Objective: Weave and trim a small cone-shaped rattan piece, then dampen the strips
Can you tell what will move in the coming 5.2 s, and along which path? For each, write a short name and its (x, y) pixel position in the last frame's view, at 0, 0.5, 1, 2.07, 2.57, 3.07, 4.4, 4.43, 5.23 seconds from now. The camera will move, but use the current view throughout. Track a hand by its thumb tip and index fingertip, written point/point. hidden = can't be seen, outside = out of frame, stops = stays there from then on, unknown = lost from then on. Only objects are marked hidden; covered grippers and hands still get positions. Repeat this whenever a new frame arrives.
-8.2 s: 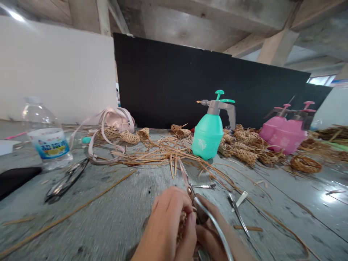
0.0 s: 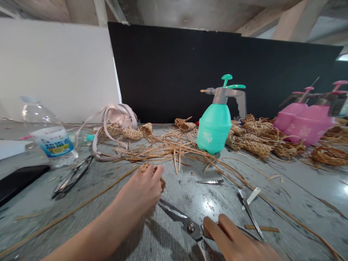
small woven rattan cone: (154, 178) (160, 182) (170, 183) (175, 186) (176, 187) (173, 191) (165, 213) (166, 216) (168, 223)
large steel scissors: hidden hidden (206, 217) (198, 205) (223, 206) (246, 207) (227, 205) stops
left hand: (156, 183)/(157, 185) (156, 185)/(157, 192) (169, 188)/(168, 190) (174, 188)/(170, 197) (173, 187)/(170, 195) (173, 186)/(175, 193) (160, 238)/(180, 208) (159, 243)/(180, 211) (160, 257)/(181, 215)

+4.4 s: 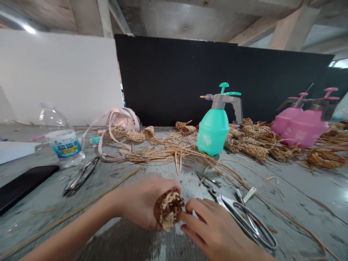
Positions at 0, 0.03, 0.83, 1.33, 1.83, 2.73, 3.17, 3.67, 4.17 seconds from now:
small woven rattan cone: (169, 208) (170, 211) (172, 217) (181, 208) (182, 212) (182, 205) (185, 212) (198, 234) (202, 244)
left hand: (165, 230)/(182, 203) (164, 233)/(183, 206) (165, 245)/(183, 210) (173, 218)/(194, 204) (184, 246)/(200, 199) (161, 223)/(192, 200) (169, 227)/(201, 195) (199, 258)/(225, 221) outside/(231, 237)
right hand: (186, 223)/(180, 223) (184, 225)/(180, 225) (190, 227)/(185, 230) (200, 203)/(190, 200) (197, 211)/(193, 206) (202, 205)/(207, 213) (201, 207)/(202, 209) (199, 218)/(201, 217) (199, 222)/(202, 221)

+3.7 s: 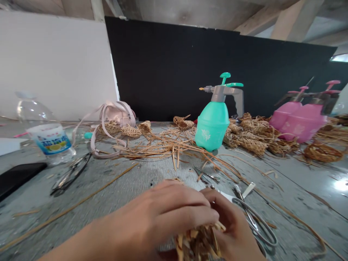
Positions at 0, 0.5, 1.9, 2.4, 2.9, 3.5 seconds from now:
small woven rattan cone: (196, 239) (200, 251) (188, 239) (190, 234) (192, 208) (187, 206)
left hand: outside/(228, 228) outside/(236, 247) (175, 226)/(215, 221) (185, 237)/(211, 224) (184, 226)/(190, 226) (174, 219)/(188, 215)

